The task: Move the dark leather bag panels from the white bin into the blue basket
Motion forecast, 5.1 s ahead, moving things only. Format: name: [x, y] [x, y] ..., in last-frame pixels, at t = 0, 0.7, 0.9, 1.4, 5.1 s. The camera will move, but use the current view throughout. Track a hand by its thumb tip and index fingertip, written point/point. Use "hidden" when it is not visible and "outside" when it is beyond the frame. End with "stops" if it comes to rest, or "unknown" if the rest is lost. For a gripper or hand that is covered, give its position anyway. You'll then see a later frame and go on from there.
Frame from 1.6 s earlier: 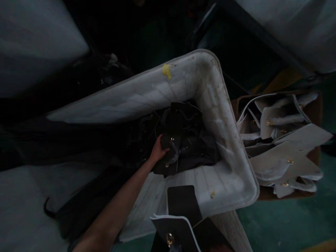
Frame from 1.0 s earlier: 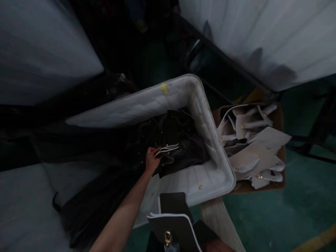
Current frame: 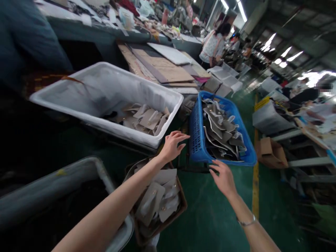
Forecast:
right hand: [213, 169]/[210, 166] outside outside outside [277, 132]/[263, 133]

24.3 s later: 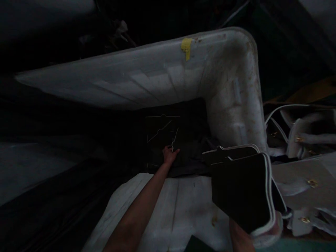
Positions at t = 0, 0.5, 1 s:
dark leather panel: [164, 150] [149, 164] [155, 155]
left hand: [180, 148]/[177, 149] [148, 158]/[153, 140] [163, 144]/[163, 127]

